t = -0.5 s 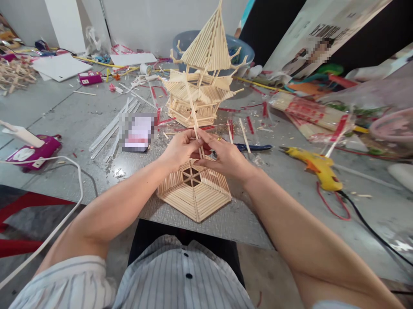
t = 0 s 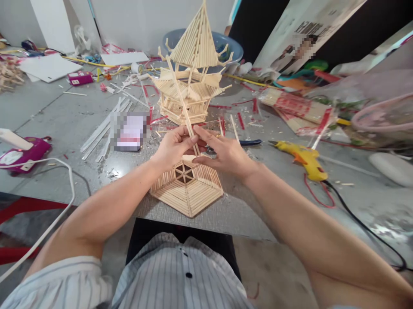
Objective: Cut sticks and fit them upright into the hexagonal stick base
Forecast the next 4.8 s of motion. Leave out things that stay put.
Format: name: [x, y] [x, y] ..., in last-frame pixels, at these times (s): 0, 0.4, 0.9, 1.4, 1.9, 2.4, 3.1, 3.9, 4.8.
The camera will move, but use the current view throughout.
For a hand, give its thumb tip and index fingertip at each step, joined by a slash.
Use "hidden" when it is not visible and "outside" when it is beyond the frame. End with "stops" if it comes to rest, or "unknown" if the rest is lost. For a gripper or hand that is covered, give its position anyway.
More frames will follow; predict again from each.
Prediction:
long wooden stick bundle: [186, 115] [196, 118] [199, 116] [208, 119] [208, 121] [206, 117] [198, 120] [216, 132] [214, 131]
left hand: [202, 136]/[198, 136] [208, 147]/[205, 145] [207, 148]/[207, 149] [206, 156]/[206, 158] [209, 156]/[206, 160] [207, 151]/[206, 157] [205, 146]/[206, 150] [214, 159]/[214, 165] [214, 158]/[211, 163]
right hand: [192, 160]/[190, 126] [199, 166]/[197, 137] [198, 166]/[199, 134] [198, 169]/[196, 136] [195, 172]/[198, 135] [192, 173]/[197, 134] [195, 170]/[200, 133] [208, 150]/[206, 151] [210, 145]/[205, 147]

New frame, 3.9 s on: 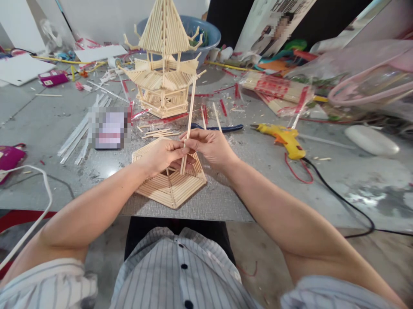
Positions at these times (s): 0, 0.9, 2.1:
long wooden stick bundle: [190, 123] [188, 122] [167, 100]
blue-handled cutter: [213, 130] [213, 130] [227, 84]
left hand: [192, 150]/[193, 156] [191, 148]/[189, 154] [179, 130]/[175, 134]
right hand: [182, 142]/[183, 143] [185, 136]/[182, 139] [246, 109]/[234, 117]

